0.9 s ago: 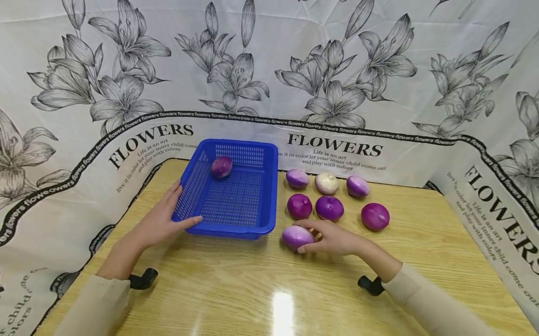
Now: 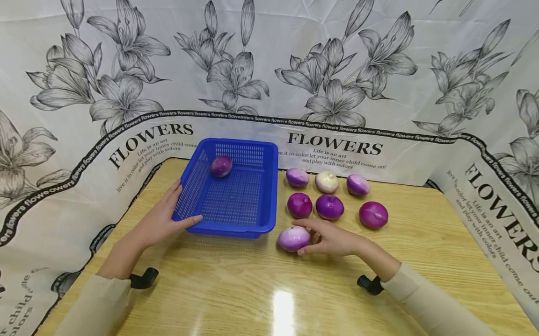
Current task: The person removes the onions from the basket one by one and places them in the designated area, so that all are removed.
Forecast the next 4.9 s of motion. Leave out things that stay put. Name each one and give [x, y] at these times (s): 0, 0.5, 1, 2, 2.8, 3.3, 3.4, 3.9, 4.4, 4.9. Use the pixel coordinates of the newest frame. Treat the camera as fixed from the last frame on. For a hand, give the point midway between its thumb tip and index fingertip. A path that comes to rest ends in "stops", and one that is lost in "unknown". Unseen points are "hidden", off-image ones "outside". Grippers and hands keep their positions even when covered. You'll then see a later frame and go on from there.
dark purple onion: [221, 166] [221, 166] [221, 166] [221, 166] [221, 166] [220, 166] [220, 167] [219, 167] [217, 170] [214, 177]
right hand: [303, 237] [306, 237] [306, 223] [258, 173] [235, 159] [229, 164] [228, 165] [229, 167] [228, 168] [223, 175]

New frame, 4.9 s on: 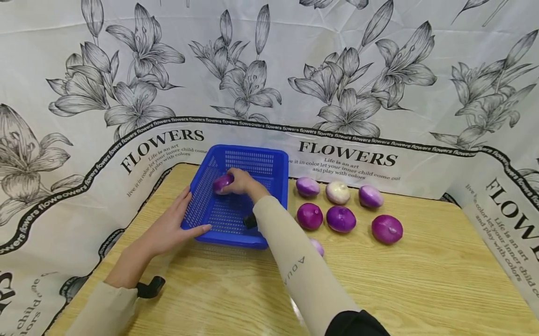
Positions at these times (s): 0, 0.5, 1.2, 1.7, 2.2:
dark purple onion: [223, 184] [221, 186] [249, 164] [280, 192] [321, 222]
right hand: [233, 181] [231, 182] [258, 165] [287, 193] [330, 221]

